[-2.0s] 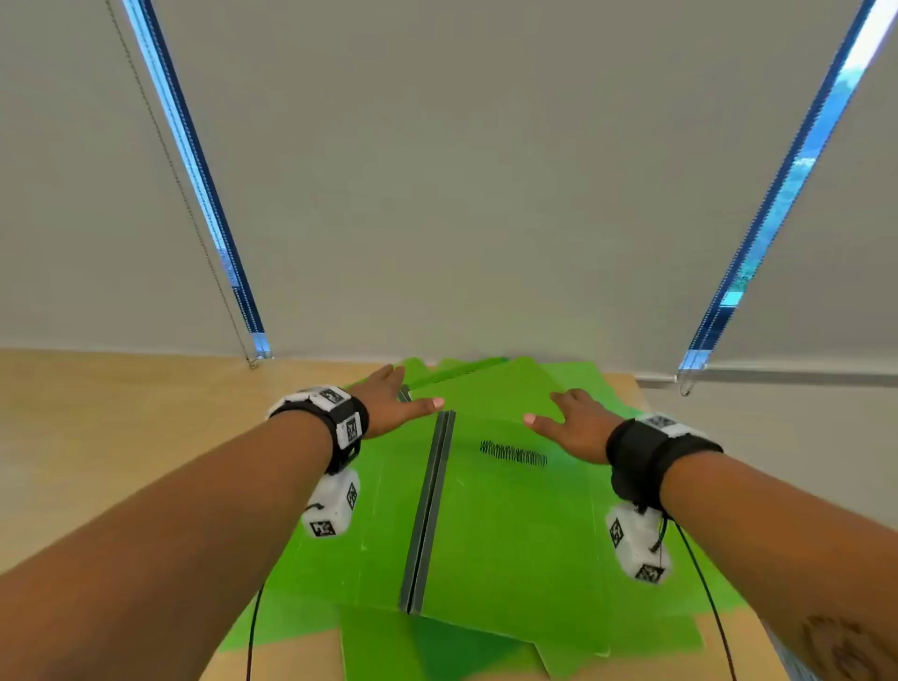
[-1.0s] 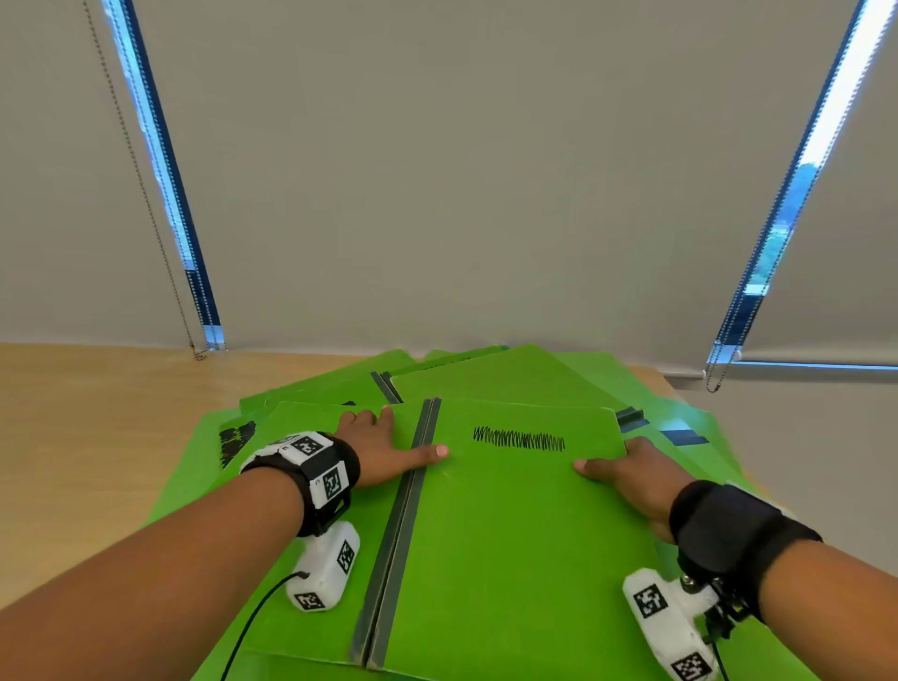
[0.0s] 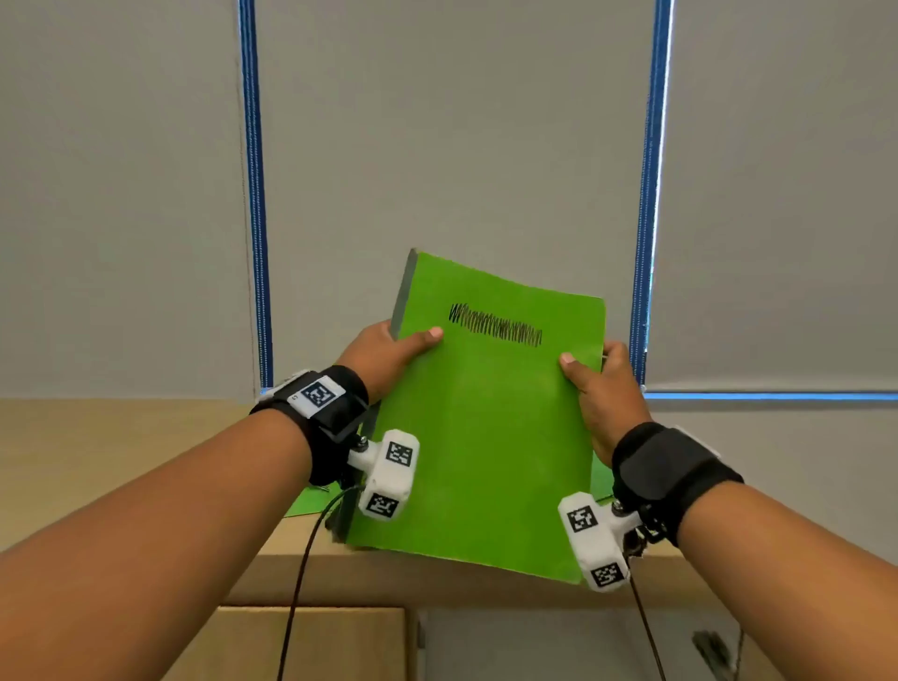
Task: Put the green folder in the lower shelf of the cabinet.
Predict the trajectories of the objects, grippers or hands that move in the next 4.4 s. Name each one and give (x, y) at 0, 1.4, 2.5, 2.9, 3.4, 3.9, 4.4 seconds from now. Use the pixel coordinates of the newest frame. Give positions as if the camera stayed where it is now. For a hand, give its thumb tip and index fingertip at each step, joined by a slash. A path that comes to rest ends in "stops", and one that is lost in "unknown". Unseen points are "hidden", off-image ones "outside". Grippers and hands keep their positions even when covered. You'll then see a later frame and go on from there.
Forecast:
green folder with scribbled-out title: (484, 418) outside outside outside outside stops
left hand: (448, 328)/(434, 336) (453, 675)/outside outside outside (540, 680)/(533, 636) (550, 528)/(545, 507) (548, 563)/(510, 525)
right hand: (561, 357)/(580, 346) outside outside/(589, 676) outside (526, 643)/(520, 632) (539, 571)/(530, 589) (573, 491)/(580, 538)

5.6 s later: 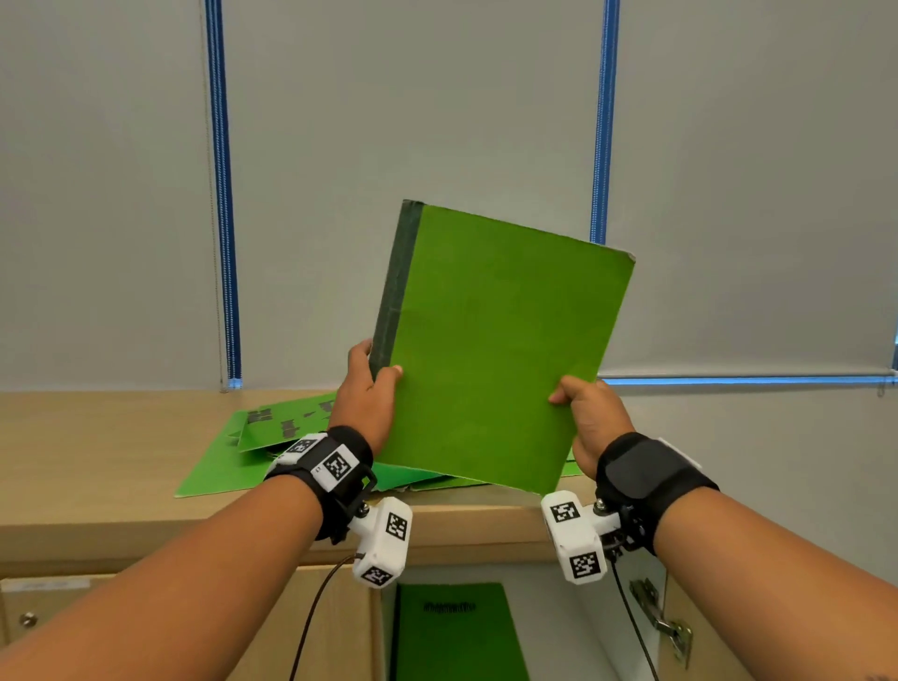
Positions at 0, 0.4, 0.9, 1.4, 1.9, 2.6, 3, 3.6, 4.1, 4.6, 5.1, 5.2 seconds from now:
plain green folder with wide dark spine: (498, 348) (472, 390) (468, 539) (501, 661) (490, 647) (456, 632) (453, 627) (463, 633) stops
dark green Human Resources folder: (404, 477) (404, 477) (404, 477) (404, 477) (404, 477) (404, 477) (404, 477) (404, 477) (404, 477) (404, 477) (471, 417) (498, 404)
left hand: (397, 363)/(381, 343) (377, 416)/(372, 424) (374, 555)/(373, 555) (419, 675)/(412, 671) outside/(453, 644) outside outside (483, 654)/(471, 595) (466, 514)/(456, 507) (447, 508)/(407, 457) (457, 439)/(431, 463) (467, 436)/(441, 461)
right hand: (550, 400)/(554, 385) (550, 417)/(543, 400) (554, 567)/(531, 531) outside/(562, 664) (557, 653)/(550, 638) (513, 666)/(516, 644) (506, 677)/(518, 648) (479, 607)/(479, 602) (456, 500)/(466, 526) (464, 465)/(469, 471) (489, 415)/(492, 445) (497, 400)/(496, 419)

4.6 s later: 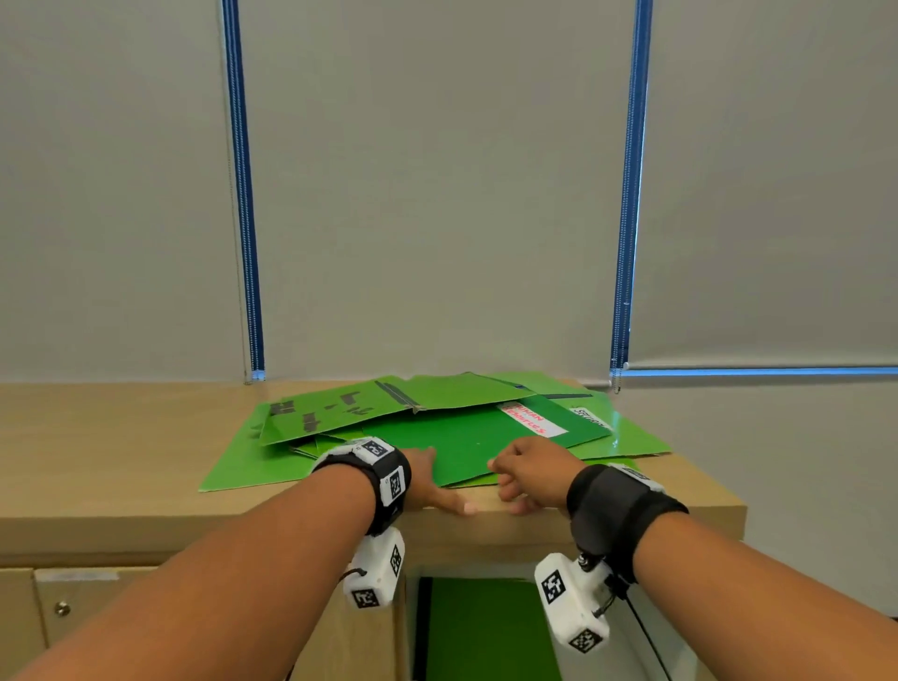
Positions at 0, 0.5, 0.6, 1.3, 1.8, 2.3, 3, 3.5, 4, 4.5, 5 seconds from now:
dark green Human Resources folder: (477, 435) (496, 411) (524, 398) (540, 339) (545, 312) (534, 345) (519, 614) outside (498, 657) (484, 648) (486, 644)
left hand: (471, 507)/(429, 452) (482, 435)/(455, 461) (493, 434)/(465, 459) (458, 344)/(419, 341) (452, 324)/(439, 308) (427, 374)/(422, 379) (436, 654)/(435, 623) outside outside outside outside
right hand: (489, 463)/(495, 469) (515, 410)/(518, 441) (524, 395)/(523, 414) (605, 373)/(600, 354) (632, 358)/(624, 334) (623, 388)/(611, 371) (601, 659)/(592, 650) outside (556, 660)/(556, 628) (533, 661)/(534, 641) (534, 671)/(541, 651)

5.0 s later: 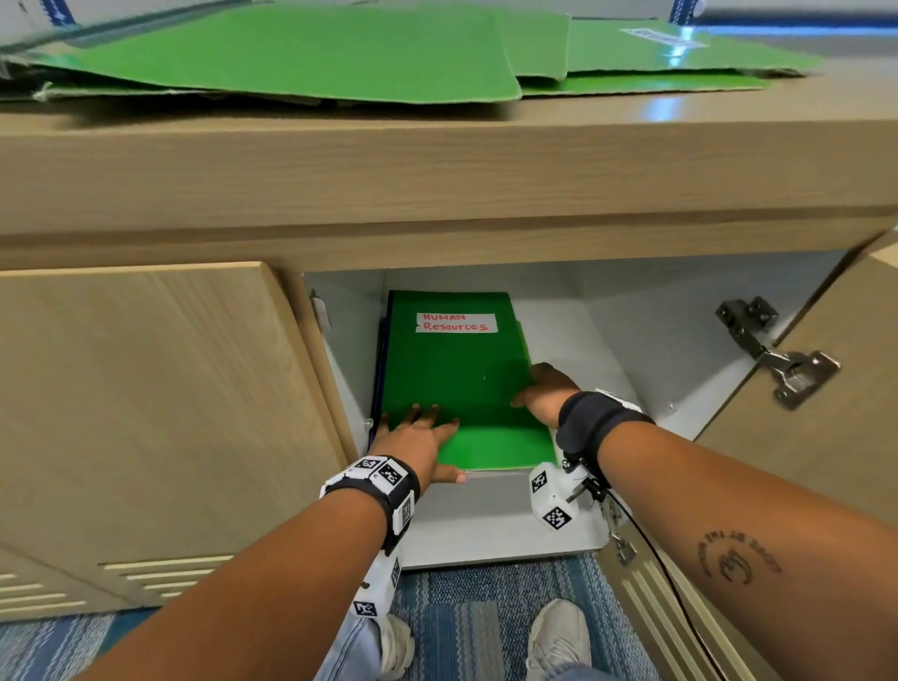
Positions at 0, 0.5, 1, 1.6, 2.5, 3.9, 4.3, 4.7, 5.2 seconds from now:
dark green Human Resources folder: (457, 379) (468, 403) stops
green Task List folder: (288, 56) (288, 56) (288, 56) outside hidden (528, 405) (506, 397) (466, 387) (457, 390)
left hand: (465, 477)/(457, 417) (512, 409)/(484, 343) (501, 140)/(484, 48) outside unknown
right hand: (515, 401)/(523, 382) (507, 342)/(508, 319) (481, 98)/(504, 177) outside outside (596, 401)/(587, 374) (563, 392)/(568, 369) (524, 385)/(518, 363) (517, 403)/(531, 374)

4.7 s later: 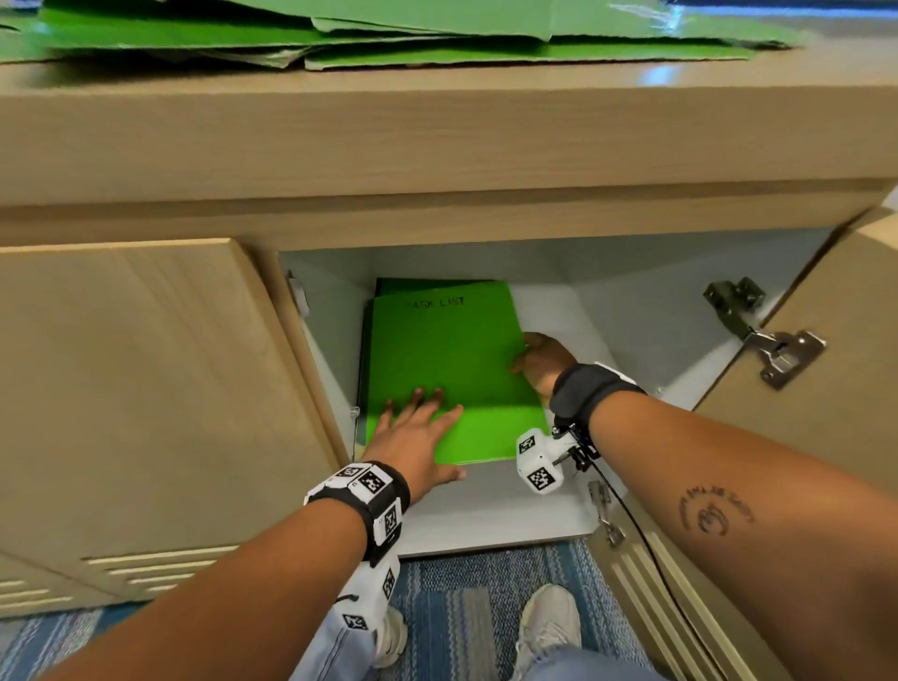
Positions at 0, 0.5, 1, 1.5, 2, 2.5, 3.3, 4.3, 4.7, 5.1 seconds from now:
green Task List folder: (452, 372) (441, 375) (451, 396) stops
plain green folder with narrow gray spine: (421, 17) (421, 17) (421, 17) (421, 17) (421, 17) outside outside (535, 64) (491, 355) (508, 367)
left hand: (466, 473)/(461, 399) (461, 461)/(457, 404) (495, 422)/(473, 330) (513, 155)/(457, 130) (565, 105)/(453, 21) outside unknown
right hand: (513, 372)/(507, 350) (506, 390)/(520, 362) (499, 352)/(509, 327) (516, 125)/(506, 164) outside outside unknown

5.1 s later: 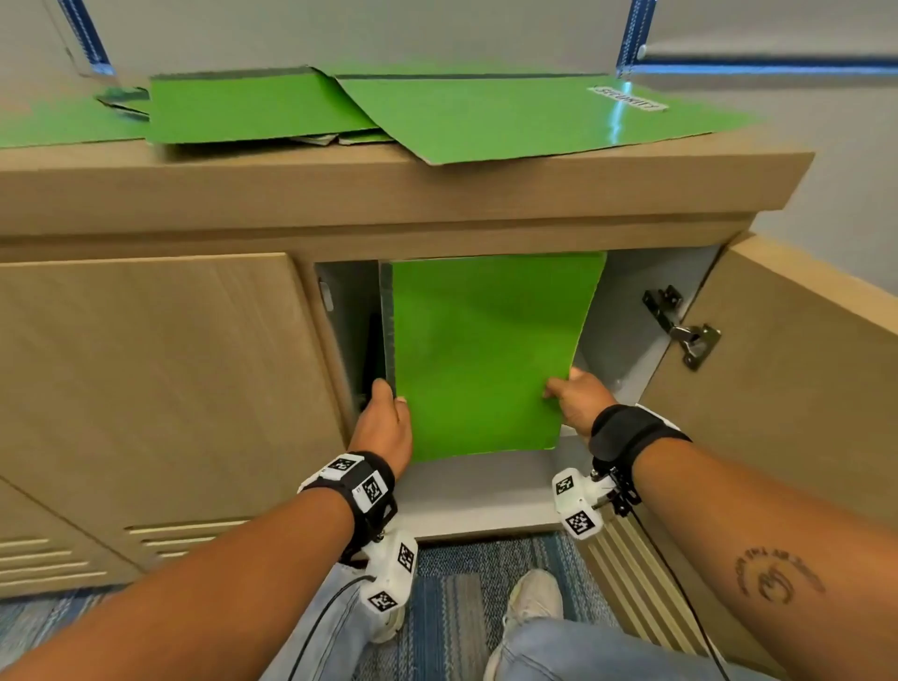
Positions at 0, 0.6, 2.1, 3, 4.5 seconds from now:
plain green folder with narrow gray spine: (485, 355) (450, 362) (441, 342) (441, 342) hidden
light green Security folder: (519, 112) (519, 112) (519, 112) (528, 56) (459, 286)
left hand: (399, 395)/(393, 405) (471, 459)/(456, 390) (516, 190)/(512, 152) outside (330, 334)/(320, 319)
right hand: (544, 392)/(540, 394) (504, 372)/(509, 361) (520, 209)/(509, 216) (588, 2)/outside (551, 330)/(544, 320)

